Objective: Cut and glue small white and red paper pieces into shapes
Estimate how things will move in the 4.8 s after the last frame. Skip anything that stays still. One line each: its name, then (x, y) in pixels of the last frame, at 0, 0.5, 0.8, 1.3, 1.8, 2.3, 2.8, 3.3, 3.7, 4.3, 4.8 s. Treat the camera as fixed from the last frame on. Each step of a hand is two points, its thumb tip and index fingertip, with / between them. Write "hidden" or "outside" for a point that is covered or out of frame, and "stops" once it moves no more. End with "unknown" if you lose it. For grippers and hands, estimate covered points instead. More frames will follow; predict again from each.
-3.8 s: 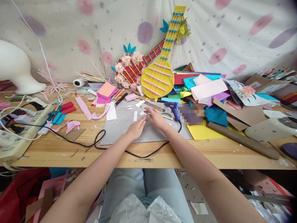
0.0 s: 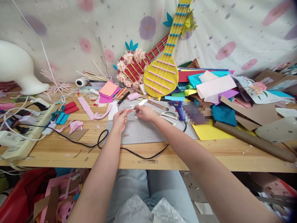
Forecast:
white paper strip: (136, 115) (140, 107) (140, 116) (143, 118) stops
blue hot glue gun: (179, 108) (179, 108) (179, 108) (179, 108) (178, 107) (177, 100) (158, 108) (162, 105) (162, 106) (160, 108) (153, 112)
left hand: (129, 109)/(128, 111) (129, 110)/(124, 111) (131, 111)/(128, 110) (132, 112)/(128, 111) (133, 112)/(128, 113) (135, 114)/(130, 114) (137, 115)/(131, 115) (137, 116)/(131, 116) (138, 118)/(134, 115) (137, 114)/(138, 117) (136, 116)/(140, 118)
right hand: (137, 114)/(134, 110) (139, 108)/(139, 104) (143, 114)/(146, 110) (155, 112)/(153, 112) (174, 111)/(181, 110) (172, 103)/(172, 105) (156, 108)/(154, 109) (158, 106)/(158, 107) (159, 108)/(156, 109) (156, 111)/(154, 114) (150, 116)/(150, 115)

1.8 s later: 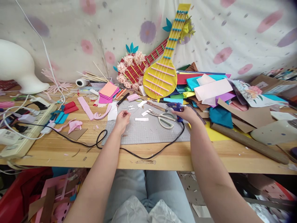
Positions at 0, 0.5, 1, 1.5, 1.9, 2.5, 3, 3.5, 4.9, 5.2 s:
blue hot glue gun: (176, 108) (175, 102) (157, 109) (161, 106) (161, 107) (158, 109) (152, 113) stops
left hand: (132, 113)/(128, 114) (134, 114)/(129, 115) (136, 116)/(131, 116) (136, 117)/(131, 117) (138, 118)/(133, 115) (136, 115)/(137, 118) (136, 117)/(139, 119) stops
right hand: (172, 112)/(179, 111) (171, 104)/(170, 107) (155, 109)/(153, 110) (157, 107)/(157, 108) (158, 110)/(155, 110) (154, 112)/(153, 115) (149, 117)/(149, 116) stops

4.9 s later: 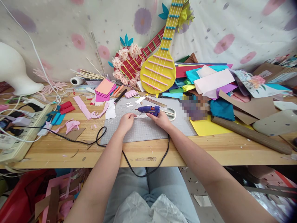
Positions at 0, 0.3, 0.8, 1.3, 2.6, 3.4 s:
blue hot glue gun: (150, 110) (150, 111) (149, 112) hidden (177, 104) (177, 104)
left hand: (133, 116)/(137, 117) (133, 116)/(136, 117) (132, 115)/(137, 117) (123, 110)/(127, 110) (132, 113)/(130, 111) (138, 114)/(137, 116)

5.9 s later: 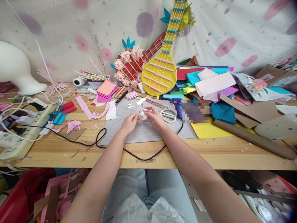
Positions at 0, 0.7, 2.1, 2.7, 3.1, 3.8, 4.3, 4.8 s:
white paper strip: (143, 115) (143, 115) (140, 113) (139, 111) (139, 113) (138, 112) stops
left hand: (138, 116)/(140, 120) (138, 116)/(140, 119) (138, 114)/(139, 115) (139, 112)/(135, 109) (139, 112)/(134, 111) (135, 110)/(136, 110) stops
right hand: (145, 112)/(147, 109) (144, 107)/(145, 108) (141, 111)/(144, 109) (139, 110)/(140, 103) (139, 111)/(142, 106) (136, 113)/(140, 105) stops

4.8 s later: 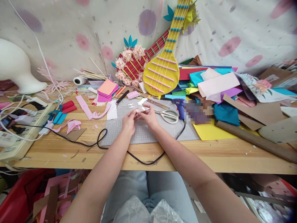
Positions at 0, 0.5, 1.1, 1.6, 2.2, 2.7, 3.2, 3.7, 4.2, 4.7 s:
left hand: (136, 109)/(137, 109) (137, 110)/(133, 111) (138, 112)/(130, 112) stops
right hand: (137, 112)/(144, 107) (140, 113)/(145, 107) (140, 110)/(146, 105) (142, 108)/(148, 104) (143, 108)/(149, 103) (142, 108)/(148, 103) (144, 108)/(149, 104) (140, 111)/(146, 104) (138, 113)/(145, 105) (139, 113)/(144, 107)

